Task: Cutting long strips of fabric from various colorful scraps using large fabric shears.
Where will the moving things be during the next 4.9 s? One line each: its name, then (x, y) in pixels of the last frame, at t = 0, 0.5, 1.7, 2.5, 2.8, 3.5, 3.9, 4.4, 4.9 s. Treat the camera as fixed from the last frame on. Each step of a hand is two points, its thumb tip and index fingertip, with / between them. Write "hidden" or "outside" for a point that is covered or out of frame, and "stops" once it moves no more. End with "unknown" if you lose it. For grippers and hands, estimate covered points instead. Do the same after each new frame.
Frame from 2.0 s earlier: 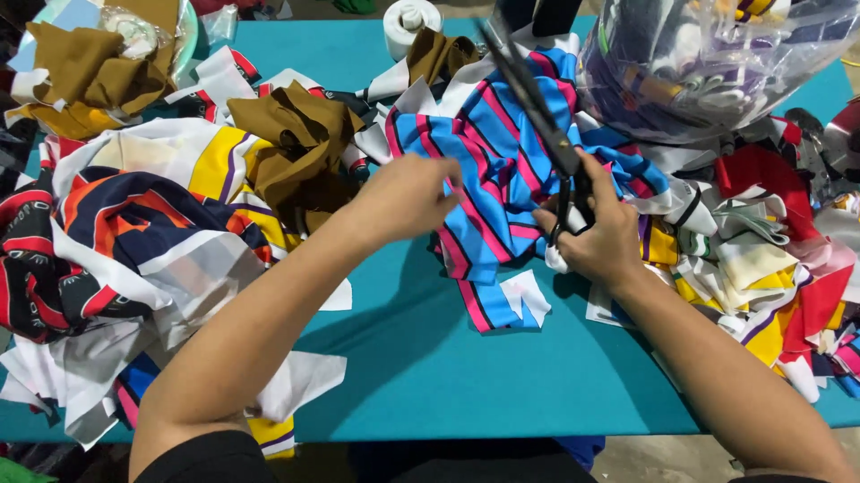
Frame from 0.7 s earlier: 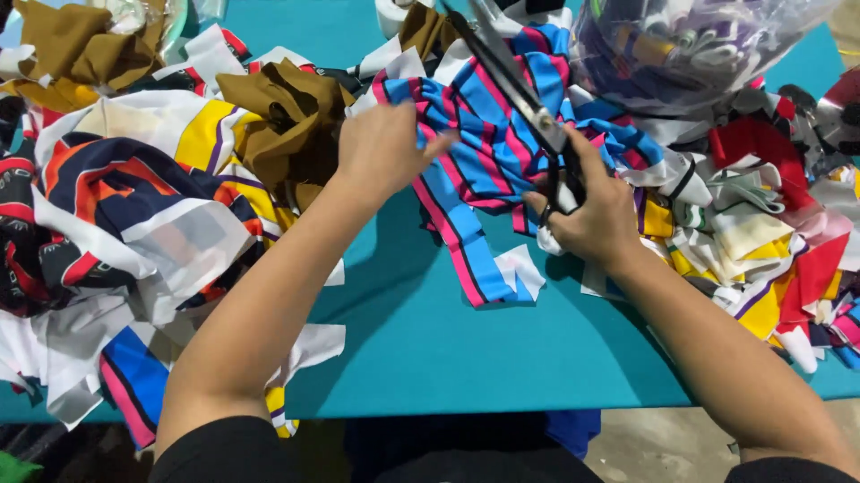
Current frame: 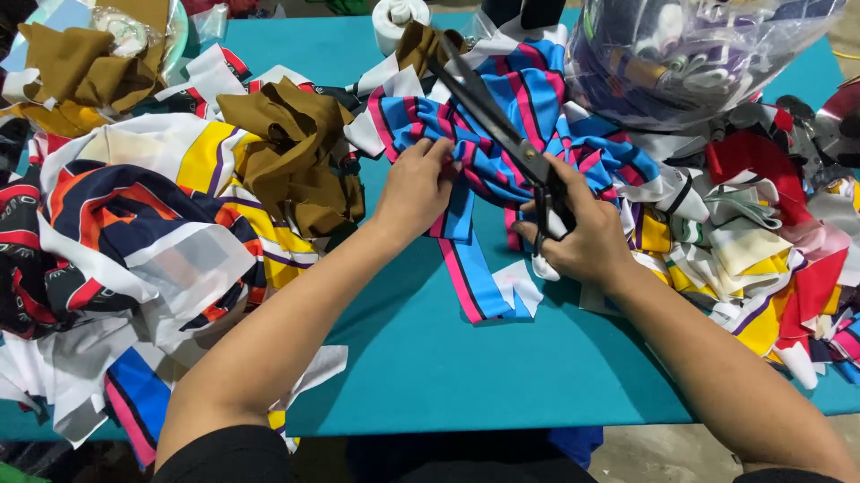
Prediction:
large black fabric shears: (529, 158) (560, 130) (593, 148) (559, 132) (565, 139) (619, 119) (548, 153) (530, 137) (520, 154)
blue fabric with pink and black stripes: (494, 141) (497, 135) (514, 187) (492, 174) (492, 174) (513, 170) (497, 160) (487, 152) (491, 129)
left hand: (454, 171)/(452, 150) (452, 170)/(462, 123) (522, 136)/(505, 107) (388, 85)/(381, 95) unknown
right hand: (516, 224)/(542, 154) (534, 200)/(579, 133) (592, 229)/(618, 146) (544, 210)/(578, 139) (546, 204)/(584, 139) (579, 183)/(644, 120) (541, 222)/(564, 149) (524, 212)/(540, 137) (511, 211)/(525, 140)

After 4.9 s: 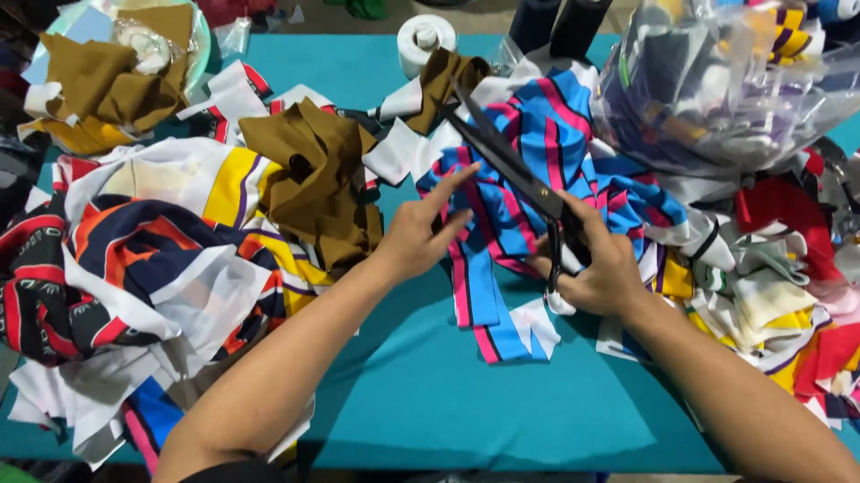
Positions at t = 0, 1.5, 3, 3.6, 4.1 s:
large black fabric shears: (543, 197) (573, 171) (591, 190) (562, 175) (564, 181)
left hand: (462, 212)/(474, 168) (482, 195)/(483, 131) (456, 184)/(484, 158) (488, 224)/(496, 164) (478, 205)/(494, 179)
right hand: (531, 252)/(550, 185) (543, 233)/(585, 171) (552, 254)/(594, 191) (549, 238)/(586, 181) (547, 245)/(582, 186)

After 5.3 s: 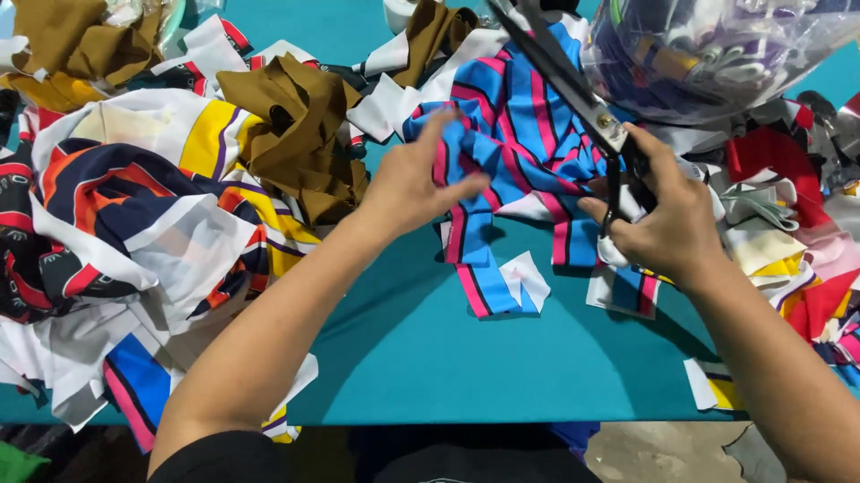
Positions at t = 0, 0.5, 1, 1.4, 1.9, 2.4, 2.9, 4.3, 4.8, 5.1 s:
large black fabric shears: (601, 122) (552, 149) (581, 95) (567, 130) (580, 125) (583, 125) (580, 120) (544, 158) (568, 189) (559, 251)
blue fabric with pink and black stripes: (517, 141) (511, 143) (515, 136) (505, 133) (506, 129) (513, 120) (512, 123) (501, 143) (506, 148) (518, 151)
left hand: (484, 189)/(464, 121) (480, 267)/(492, 227) (469, 177)/(452, 159) (402, 88)/(414, 52) (454, 168)/(442, 162) (496, 167)/(493, 105) (485, 165)/(519, 157) (462, 163)/(473, 113) (467, 165)/(469, 117) (467, 162)/(466, 110)
right hand: (587, 208)/(626, 126) (561, 219)/(569, 145) (583, 186)/(610, 102) (556, 200)/(592, 140) (567, 194)/(598, 128) (567, 194)/(599, 126) (567, 196)/(601, 128) (549, 207)/(535, 165) (614, 240)/(570, 216) (618, 304)/(567, 258)

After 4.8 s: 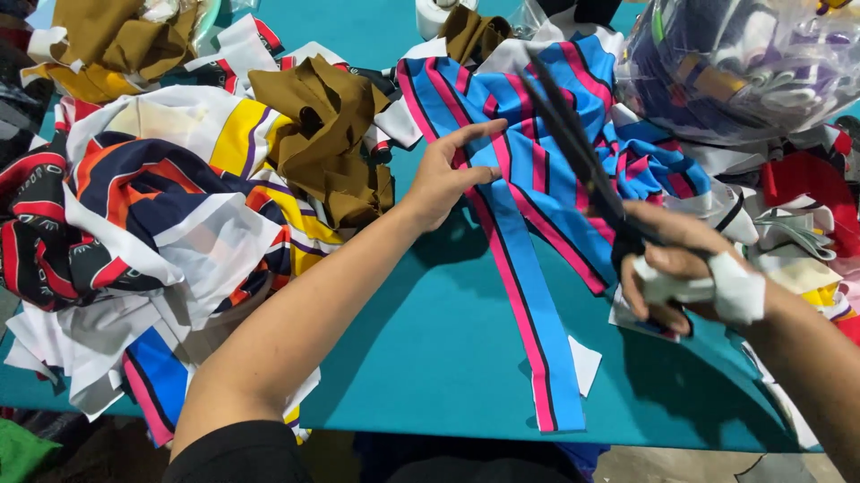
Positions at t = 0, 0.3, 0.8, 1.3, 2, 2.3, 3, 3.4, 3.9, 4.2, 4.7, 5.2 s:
large black fabric shears: (607, 204) (591, 267) (555, 244) (536, 226) (536, 233) (539, 227) stops
blue fabric with pink and black stripes: (540, 158) (553, 162) (559, 164) (559, 160) stops
left hand: (499, 173)/(504, 124) (500, 170)/(501, 117) (506, 175)/(492, 104) (503, 176)/(475, 97) (505, 177)/(475, 100) (514, 183)/(483, 102) (520, 186)/(487, 105) (520, 189)/(488, 106) (521, 194)/(489, 106) (522, 195)/(489, 107) (523, 196)/(491, 107) (528, 200)/(495, 108)
right hand: (655, 260)/(606, 231) (652, 325)/(597, 273) (589, 300)/(548, 261) (581, 297)/(526, 238) (608, 300)/(518, 246) (609, 307)/(523, 246) (581, 308)/(522, 250) (569, 306)/(522, 252) (575, 301)/(522, 253) (573, 301)/(523, 252) (580, 305)/(522, 251) (562, 303)/(523, 250)

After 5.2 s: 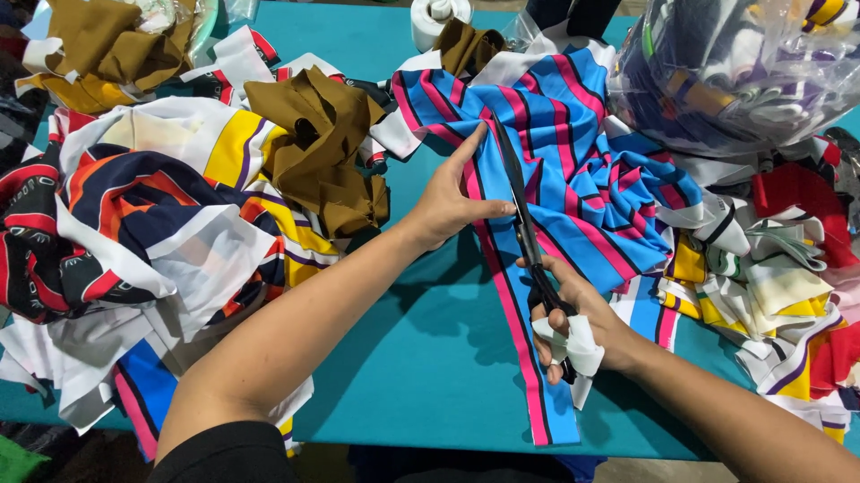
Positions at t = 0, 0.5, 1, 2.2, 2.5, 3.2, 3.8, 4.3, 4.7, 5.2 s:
left hand: (518, 214)/(485, 123) (515, 212)/(483, 120) (486, 166)/(480, 115) (493, 184)/(468, 110) (490, 175)/(471, 107) (494, 183)/(469, 104) (496, 174)/(472, 102) (494, 179)/(468, 104) (494, 181)/(467, 102) (490, 167)/(473, 104)
right hand: (552, 318)/(514, 263) (540, 317)/(514, 262) (552, 325)/(515, 263) (545, 315)/(518, 262) (551, 325)/(518, 263) (544, 319)/(517, 263) (547, 324)/(520, 265) (551, 322)/(520, 264) (535, 323)/(519, 266) (536, 318)/(519, 267)

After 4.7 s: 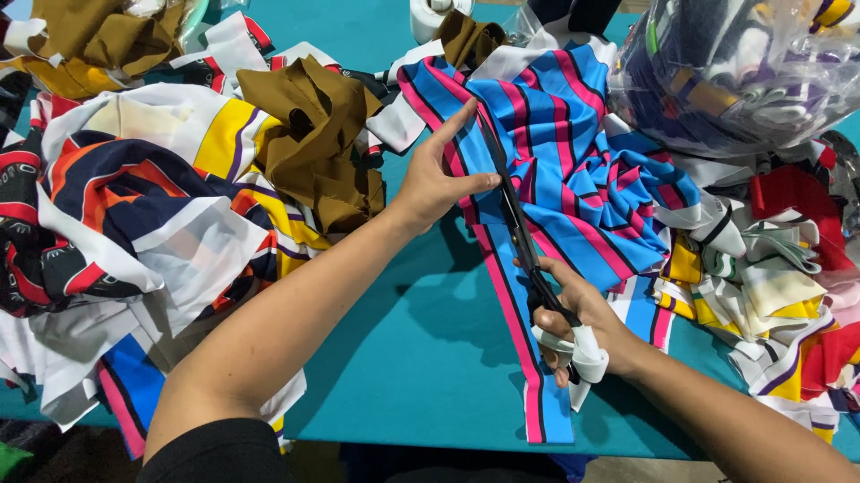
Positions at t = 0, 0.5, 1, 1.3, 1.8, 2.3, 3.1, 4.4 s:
left hand: (493, 176)/(468, 95) (490, 162)/(474, 97) (492, 179)/(472, 100) (492, 179)/(472, 98) (483, 159)/(476, 97) (488, 179)/(467, 96) (482, 153)/(473, 92) (479, 150)/(474, 97)
right hand: (533, 322)/(517, 264) (534, 316)/(517, 264) (542, 312)/(520, 265) (535, 315)/(520, 266) (541, 314)/(520, 266) (552, 313)/(525, 264) (538, 315)/(523, 269) (541, 316)/(522, 267)

